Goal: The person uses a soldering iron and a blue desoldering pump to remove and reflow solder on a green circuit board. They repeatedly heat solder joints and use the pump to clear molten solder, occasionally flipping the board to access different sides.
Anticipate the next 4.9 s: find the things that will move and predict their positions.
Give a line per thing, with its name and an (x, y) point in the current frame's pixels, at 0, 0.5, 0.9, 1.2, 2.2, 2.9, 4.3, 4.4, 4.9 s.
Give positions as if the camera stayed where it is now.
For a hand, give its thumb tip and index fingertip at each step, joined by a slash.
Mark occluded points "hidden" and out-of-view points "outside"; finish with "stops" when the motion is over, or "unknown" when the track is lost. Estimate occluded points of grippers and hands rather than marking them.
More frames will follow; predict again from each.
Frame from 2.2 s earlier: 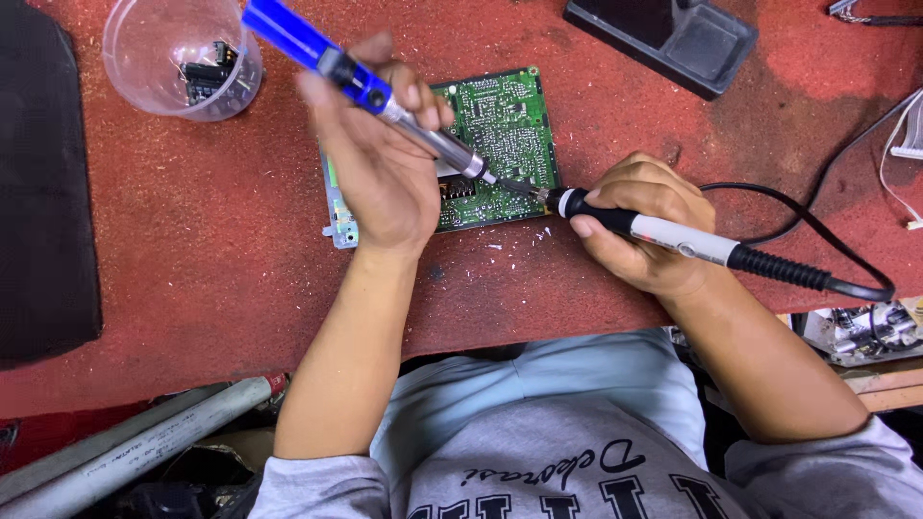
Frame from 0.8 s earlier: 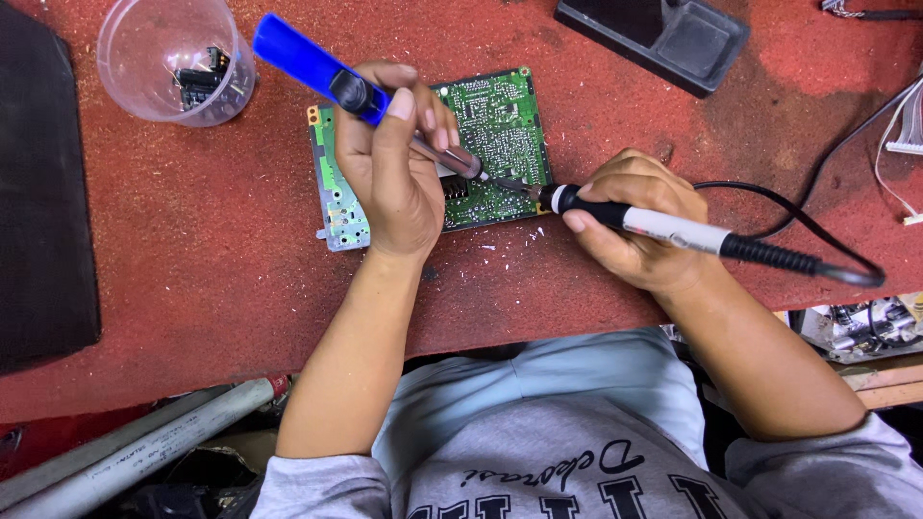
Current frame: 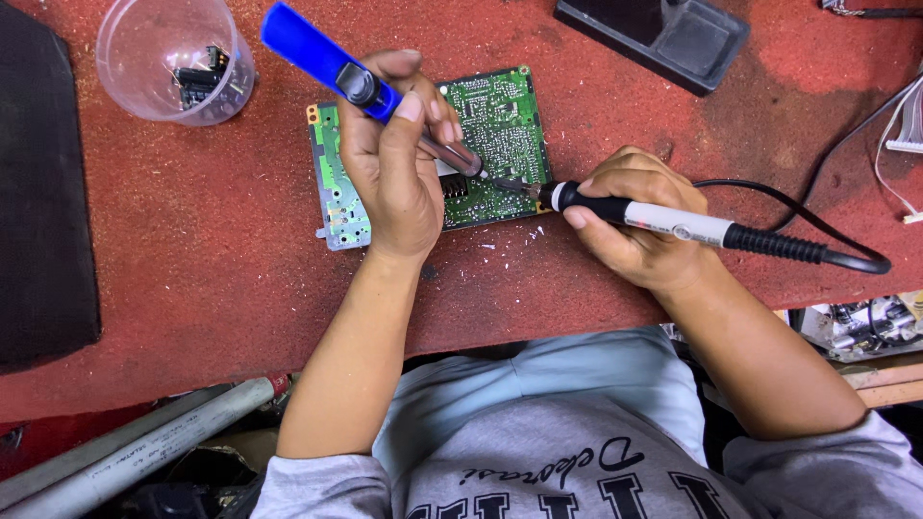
blue desoldering pump: (384, 107) (386, 107) (417, 110) (497, 129) (353, 93) (355, 98) (343, 147) (343, 138) (347, 119)
white and black soldering iron: (649, 216) (649, 212) (683, 188) (695, 183) (652, 193) (655, 195) (668, 190) (667, 190) (660, 191)
left hand: (415, 99)/(411, 69) (417, 99)/(413, 70) (449, 110)/(452, 66) (528, 141)/(532, 79) (332, 70)/(359, 24) (329, 68)/(357, 29) (240, 92)/(352, 160) (274, 82)/(348, 7) (290, 76)/(326, 7)
right hand: (568, 209)/(590, 188) (569, 205)/(591, 184) (604, 179)/(630, 163) (611, 171)/(634, 157) (573, 194)/(593, 175) (574, 192)/(593, 173) (587, 189)/(607, 171) (585, 189)/(604, 171) (579, 192)/(598, 174)

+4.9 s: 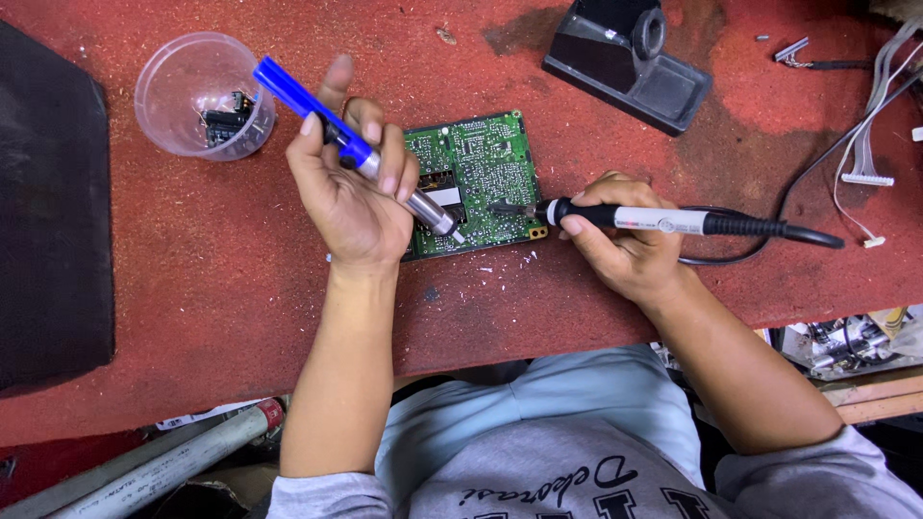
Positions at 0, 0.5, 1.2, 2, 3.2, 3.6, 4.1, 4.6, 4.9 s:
blue desoldering pump: (361, 156) (357, 148) (365, 142) (394, 141) (347, 135) stops
white and black soldering iron: (636, 218) (641, 215) (638, 216) (646, 212) (639, 205) (645, 201) (649, 200) (656, 208) (645, 207)
left hand: (314, 120)/(347, 64) (301, 118)/(353, 84) (317, 121)/(360, 80) (381, 136)/(396, 88) (309, 112)/(323, 67) (315, 111)/(329, 68) stops
right hand: (566, 219)/(581, 203) (570, 217)/(586, 201) (569, 217)/(583, 202) (577, 208)/(596, 192) (569, 208)/(584, 193) (575, 204)/(591, 189) (580, 202)/(592, 187) (584, 207)/(599, 192) (577, 207)/(591, 193)

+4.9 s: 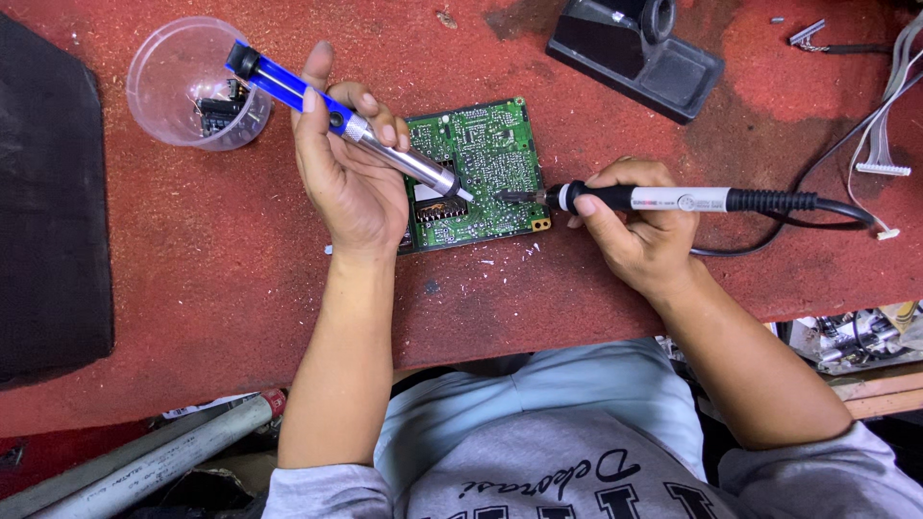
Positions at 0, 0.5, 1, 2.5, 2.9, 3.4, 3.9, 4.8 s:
blue desoldering pump: (349, 124) (345, 130) (333, 160) (391, 127) (427, 140) (440, 139) (371, 124) (353, 124)
white and black soldering iron: (653, 199) (650, 208) (652, 206) (658, 202) (690, 191) (685, 193) (656, 199) (656, 195)
left hand: (313, 99)/(325, 51) (269, 106)/(333, 69) (250, 112)/(306, 49) (397, 115)/(374, 63) (450, 138)/(413, 72) (467, 138)/(435, 72) (366, 95)/(328, 48) (315, 96)/(312, 49)
right hand: (582, 199)/(597, 184) (579, 203)/(593, 195) (581, 200)/(596, 191) (587, 198)/(604, 184) (615, 181)/(635, 172) (607, 184)/(630, 176) (583, 200)/(601, 182) (585, 196)/(601, 181)

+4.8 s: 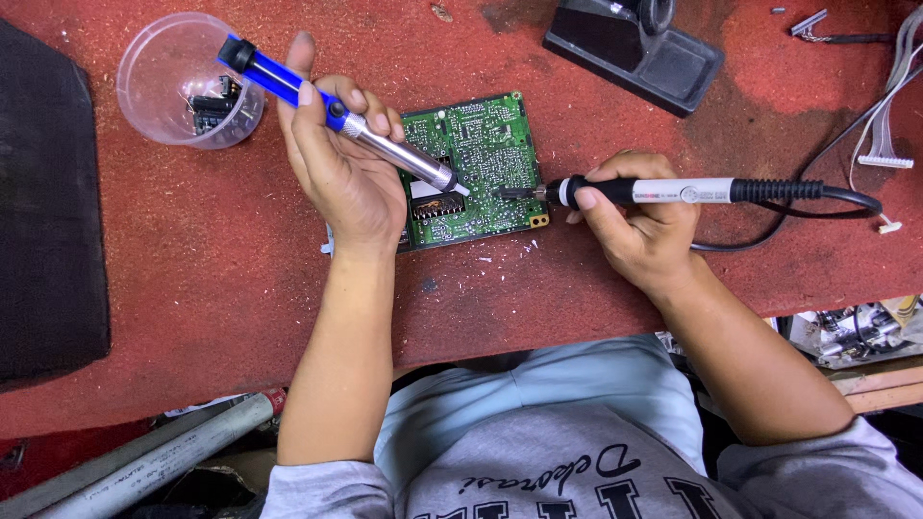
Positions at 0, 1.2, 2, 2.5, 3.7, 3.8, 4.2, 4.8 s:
blue desoldering pump: (346, 121) (462, 135) (303, 147) (339, 132) (358, 120) (358, 124) (389, 132) (446, 118)
white and black soldering iron: (655, 190) (677, 185) (663, 187) (654, 192) (655, 191) (655, 190) (683, 183) (689, 181)
left hand: (306, 92)/(303, 44) (490, 133)/(438, 53) (256, 100)/(221, 38) (285, 112)/(299, 47) (279, 114)/(370, 75) (270, 117)/(373, 94) (353, 95)/(412, 133) (478, 112)/(489, 96)
right hand: (583, 192)/(599, 176) (599, 180)/(611, 171) (587, 190)/(606, 175) (582, 192)/(596, 178) (580, 192)/(598, 178) (582, 192)/(596, 178) (604, 179)/(626, 168) (609, 174)/(632, 166)

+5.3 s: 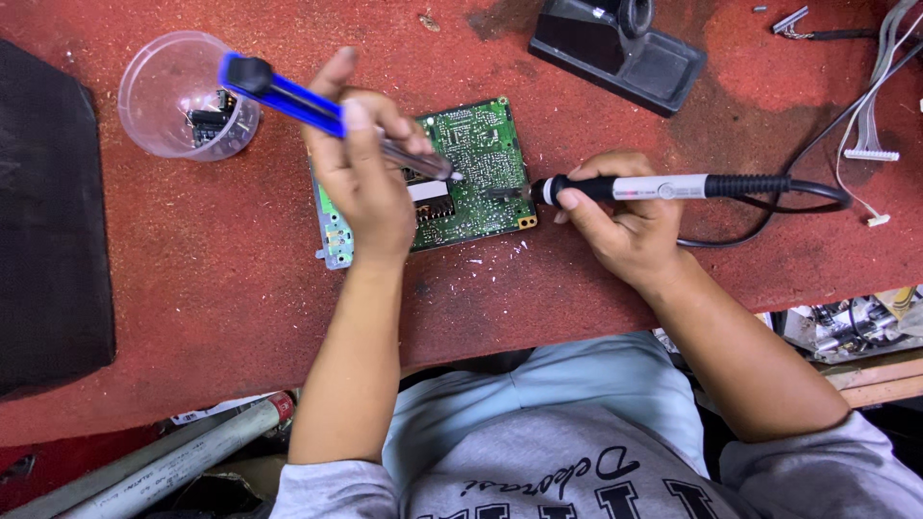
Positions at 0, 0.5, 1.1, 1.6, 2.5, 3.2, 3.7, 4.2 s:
blue desoldering pump: (352, 127) (397, 184) (355, 238) (350, 184) (470, 221) (460, 226) (463, 234) (441, 222)
white and black soldering iron: (637, 187) (647, 186) (670, 200) (611, 140) (614, 136) (623, 141) stops
green circuit board: (420, 182) (421, 181) (420, 175) (396, 153) (393, 153) stops
left hand: (357, 109)/(347, 62) (465, 260)/(422, 139) (370, 211)/(385, 209) (368, 142)/(373, 128) (479, 167)/(473, 162) (482, 172)/(467, 174) (478, 180)/(468, 171) (473, 173)/(457, 178)
right hand: (565, 192)/(581, 175) (574, 191)/(591, 174) (626, 172)/(642, 152) (535, 121)/(571, 78) (536, 113)/(579, 88) (538, 125)/(586, 101) (533, 130)/(580, 105) (537, 136)/(580, 109)

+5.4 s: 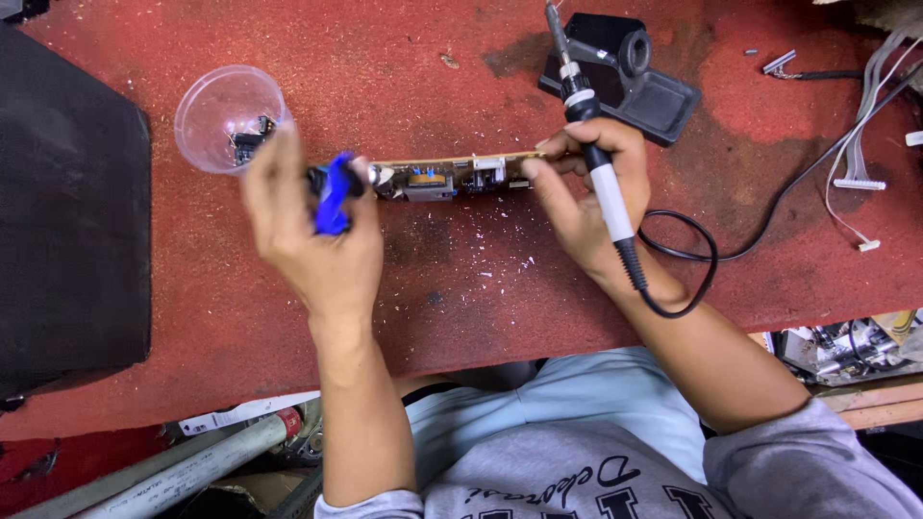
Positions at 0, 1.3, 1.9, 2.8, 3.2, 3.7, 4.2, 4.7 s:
blue desoldering pump: (329, 213) (361, 221) (356, 264) (226, 191) (313, 178) (326, 162) (322, 190) (318, 183)
white and black soldering iron: (601, 176) (559, 152) (582, 196) (708, 171) (663, 174) (641, 183) stops
green circuit board: (418, 177) (420, 164) (439, 198) (433, 221) stops
left hand: (354, 161)/(283, 124) (380, 174)/(351, 149) (394, 238)/(370, 223) (126, 161)/(259, 157) (213, 175)/(332, 173) (255, 148)/(324, 145) (223, 167)/(333, 216) (264, 155)/(265, 103)
right hand: (530, 166)/(579, 134) (484, 166)/(559, 102) (504, 219)/(565, 151) (686, 170)/(661, 129) (616, 170)/(609, 179) (591, 179)/(589, 189) stops

